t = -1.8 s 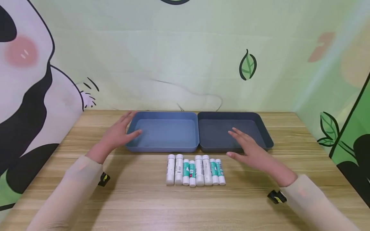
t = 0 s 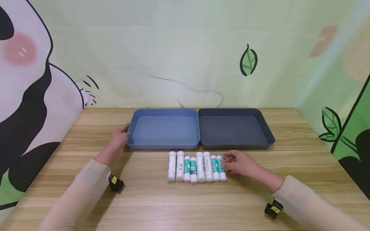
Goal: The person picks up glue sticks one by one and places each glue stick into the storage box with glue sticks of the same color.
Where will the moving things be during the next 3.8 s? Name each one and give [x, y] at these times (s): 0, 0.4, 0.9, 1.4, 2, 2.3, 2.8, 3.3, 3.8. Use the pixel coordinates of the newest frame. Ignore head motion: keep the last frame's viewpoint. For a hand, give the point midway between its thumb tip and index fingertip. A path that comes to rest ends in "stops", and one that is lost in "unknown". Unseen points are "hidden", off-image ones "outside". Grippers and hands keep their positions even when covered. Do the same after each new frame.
green and white glue stick: [221, 168] [222, 168] [222, 168] [223, 168] [225, 164] [227, 156] [237, 133] [245, 110] [250, 96]
right hand: [217, 158] [216, 159] [216, 158] [216, 158] [218, 154] [220, 147] [228, 125] [236, 104] [240, 92]

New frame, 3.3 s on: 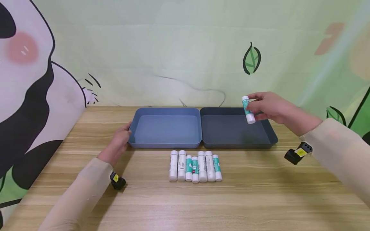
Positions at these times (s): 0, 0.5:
green and white glue stick: [248, 110] [253, 96]
right hand: [239, 103] [243, 91]

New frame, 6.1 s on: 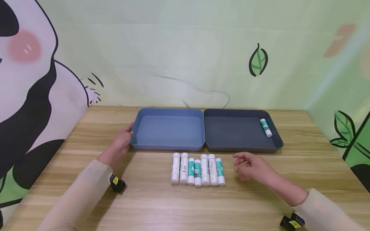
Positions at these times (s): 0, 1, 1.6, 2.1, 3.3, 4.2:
green and white glue stick: [220, 172] [220, 172] [221, 171] [222, 171] [232, 148] [261, 99]
right hand: [227, 159] [218, 160] [214, 160] [214, 161] [223, 138] [251, 93]

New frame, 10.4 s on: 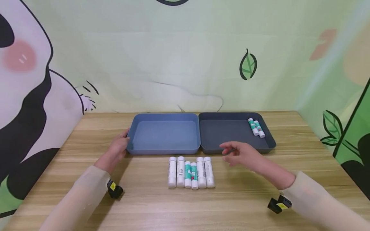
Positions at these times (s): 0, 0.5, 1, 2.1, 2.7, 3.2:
right hand: [216, 149] [210, 158] [206, 162] [204, 160] [205, 161] [205, 155]

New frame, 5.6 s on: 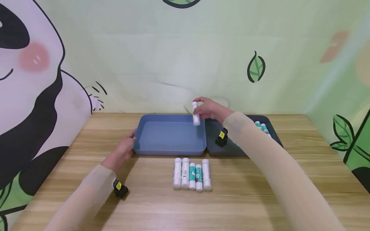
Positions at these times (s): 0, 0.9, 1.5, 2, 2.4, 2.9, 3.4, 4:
white glue stick: [196, 114] [194, 127] [192, 130] [192, 131] [198, 133] [199, 131] stops
right hand: [191, 108] [189, 122] [187, 124] [187, 125] [192, 125] [191, 124] [197, 115] [206, 141]

